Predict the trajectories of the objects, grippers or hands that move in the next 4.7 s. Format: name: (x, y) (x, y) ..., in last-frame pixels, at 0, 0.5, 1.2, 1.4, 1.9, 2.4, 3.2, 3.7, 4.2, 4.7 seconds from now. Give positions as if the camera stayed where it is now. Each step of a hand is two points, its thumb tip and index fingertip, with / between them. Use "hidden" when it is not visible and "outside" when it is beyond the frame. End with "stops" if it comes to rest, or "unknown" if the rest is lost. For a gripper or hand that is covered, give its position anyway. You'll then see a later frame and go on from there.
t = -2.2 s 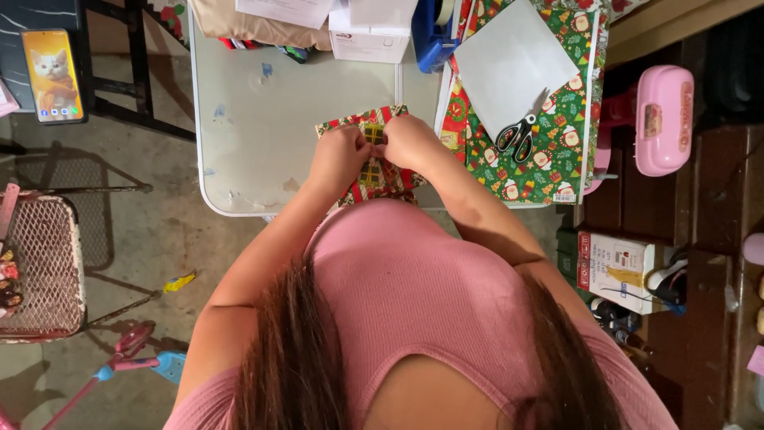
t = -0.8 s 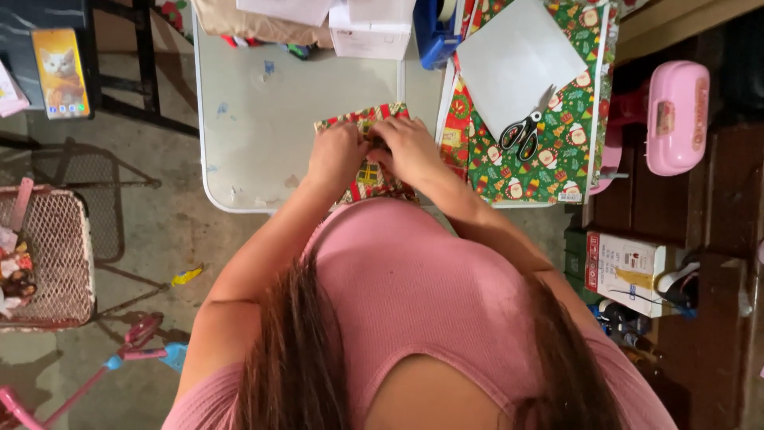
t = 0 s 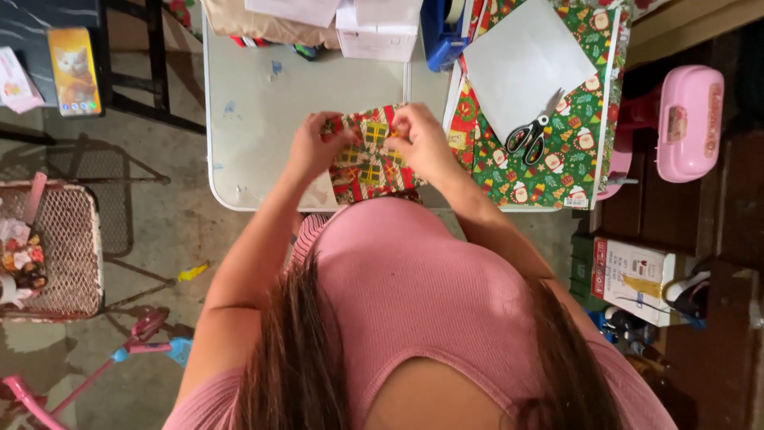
box wrapped in red and gold Christmas paper: (370, 154) (372, 158) (270, 138) (336, 187) (367, 140) (357, 124) (340, 144) (350, 141) (357, 152) (346, 154)
left hand: (355, 133)/(340, 116) (367, 179)/(376, 179) (279, 138)/(305, 123) (255, 135)/(286, 117) (288, 102)/(307, 80) (363, 186)/(354, 174) (346, 75)/outside (312, 8)/(322, 8) (360, 91)/(357, 115) (343, 115)/(358, 118)
right hand: (384, 142)/(397, 124) (382, 118)/(388, 102) (348, 206)/(355, 104) (378, 157)/(360, 100) (401, 102)/(411, 105) (417, 136)/(404, 117) (382, 174)/(395, 151) (428, 153)/(432, 161) (438, 111)/(424, 104) (405, 102)/(388, 120)

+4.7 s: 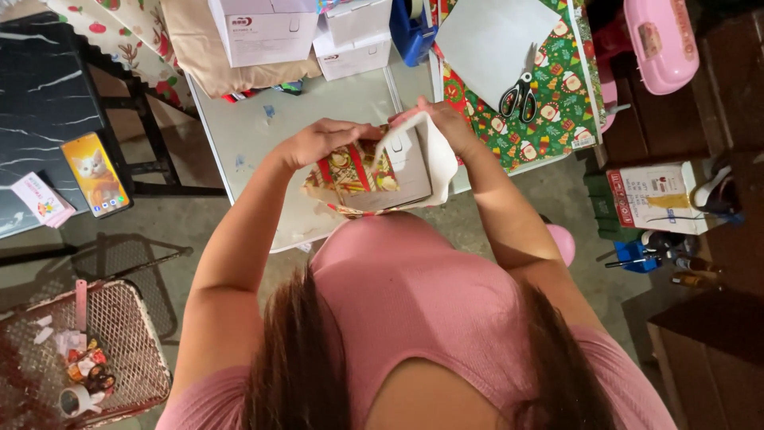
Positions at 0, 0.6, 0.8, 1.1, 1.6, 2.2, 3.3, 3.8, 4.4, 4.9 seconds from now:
box wrapped in red and gold Christmas paper: (377, 167) (373, 166) (374, 164) (380, 166) (381, 165) (384, 165) (382, 163) (364, 154) (341, 147) (343, 150)
left hand: (368, 133)/(379, 131) (360, 141)/(380, 139) (374, 141)/(377, 139) (376, 157)/(383, 147) (379, 168)/(402, 127) (382, 173)/(413, 132) (324, 202)/(318, 185) (335, 181)/(318, 159) (351, 226)/(275, 178) (335, 201)/(295, 181)
right hand: (417, 103)/(402, 124) (407, 101)/(388, 128) (403, 100)/(389, 135) (412, 105)/(394, 124) (446, 160)/(457, 156) (460, 145)/(471, 150) (398, 159)/(381, 127) (381, 163)/(397, 159) (345, 159)/(370, 108) (366, 174)/(393, 150)

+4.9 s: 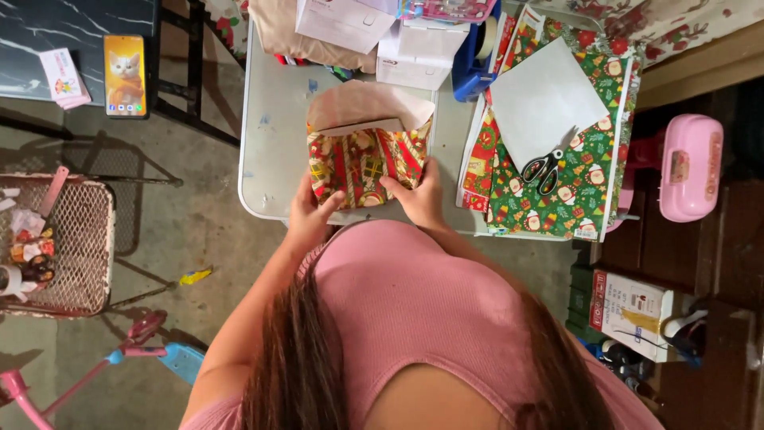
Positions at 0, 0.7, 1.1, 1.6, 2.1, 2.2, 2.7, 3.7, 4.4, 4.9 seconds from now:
left hand: (341, 193)/(311, 159) (372, 189)/(376, 134) (380, 144)/(365, 124) (365, 131)/(367, 126) (370, 140)/(378, 130) (376, 153)/(381, 133) (381, 180)/(384, 145) (413, 183)/(403, 138) (415, 183)/(403, 136) (389, 144)/(402, 132)
right hand: (380, 179)/(414, 168) (384, 177)/(412, 151) (386, 180)/(412, 151) (404, 197)/(407, 191) (353, 219)/(354, 168) (356, 211)/(358, 167) (406, 192)/(422, 176) (405, 154)/(413, 175) (455, 117)/(435, 112) (358, 200)/(356, 195)

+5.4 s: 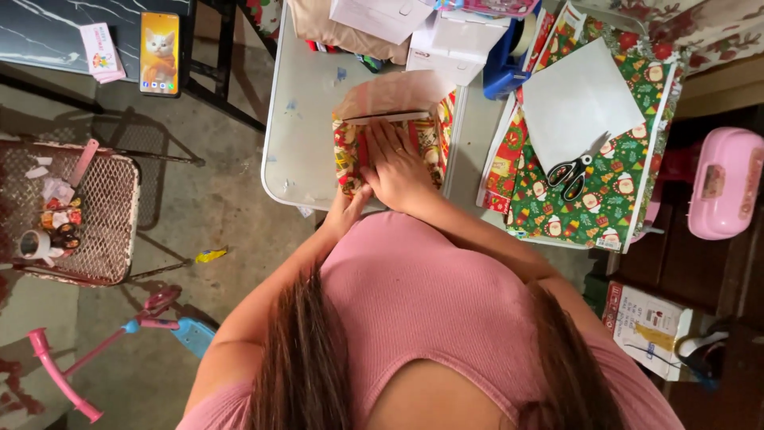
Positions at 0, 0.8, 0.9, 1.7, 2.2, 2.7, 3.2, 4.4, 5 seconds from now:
left hand: (367, 184)/(364, 163) (355, 164)/(341, 147) (352, 156)/(337, 139) (361, 186)/(342, 148) (363, 183)/(342, 127) (362, 185)/(337, 125) (377, 182)/(351, 129) (400, 192)/(356, 131) (401, 190)/(369, 132)
right hand: (359, 170)/(366, 128) (366, 168)/(366, 131) (367, 168)/(367, 132) (356, 177)/(343, 147) (352, 166)/(344, 135) (356, 166)/(350, 138) (382, 154)/(378, 149) (373, 100)/(371, 98) (394, 100)/(400, 97)

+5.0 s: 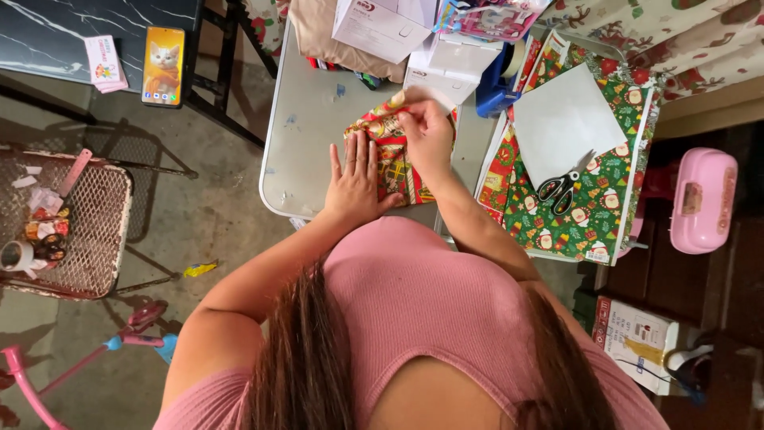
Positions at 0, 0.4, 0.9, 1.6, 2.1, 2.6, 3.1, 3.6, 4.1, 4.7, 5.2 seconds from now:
left hand: (404, 199)/(373, 143) (409, 197)/(395, 147) (391, 197)/(397, 196) (361, 147)/(350, 132) (369, 139)/(361, 134) (375, 138)/(369, 131) (366, 128)/(359, 125) (452, 92)/(435, 96) (372, 147)/(382, 136) (391, 149)/(385, 151) (386, 147)/(409, 128)
right hand: (398, 112)/(404, 109) (397, 173)/(384, 165) (387, 168)/(378, 152) (374, 163)/(384, 141) (370, 161)/(374, 139) (371, 161)/(392, 133) (370, 162)/(393, 134) (375, 162)/(396, 135) (375, 168)/(395, 141) (380, 167)/(394, 140) (380, 169)/(394, 147)

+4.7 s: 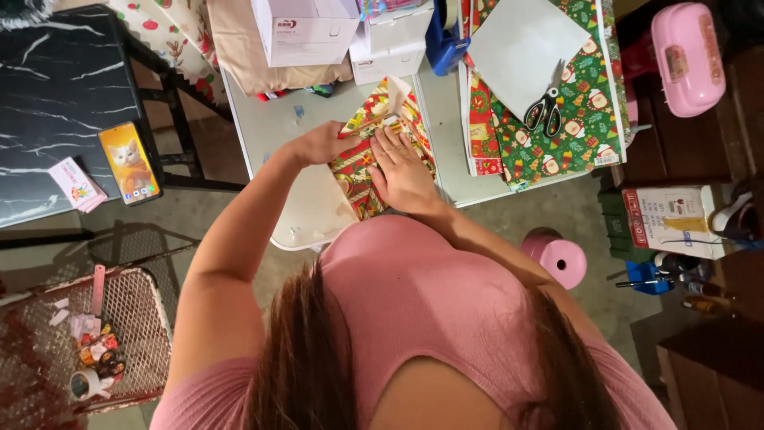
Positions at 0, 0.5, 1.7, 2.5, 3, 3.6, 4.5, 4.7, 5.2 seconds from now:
left hand: (369, 148)/(365, 152) (364, 147)/(377, 120) (385, 166)/(385, 140) (385, 167)/(391, 140) (381, 165)/(393, 144) (398, 187)/(406, 162) (404, 163)/(403, 118) (411, 165)/(409, 118) (416, 166)/(411, 117)
right hand: (366, 169)/(369, 138) (367, 170)/(371, 144) (400, 135)/(391, 99) (437, 126)/(434, 113) (445, 129)/(435, 118) (341, 135)/(354, 136) (424, 153)/(441, 152) (441, 153)/(441, 138) (433, 147)/(430, 136)

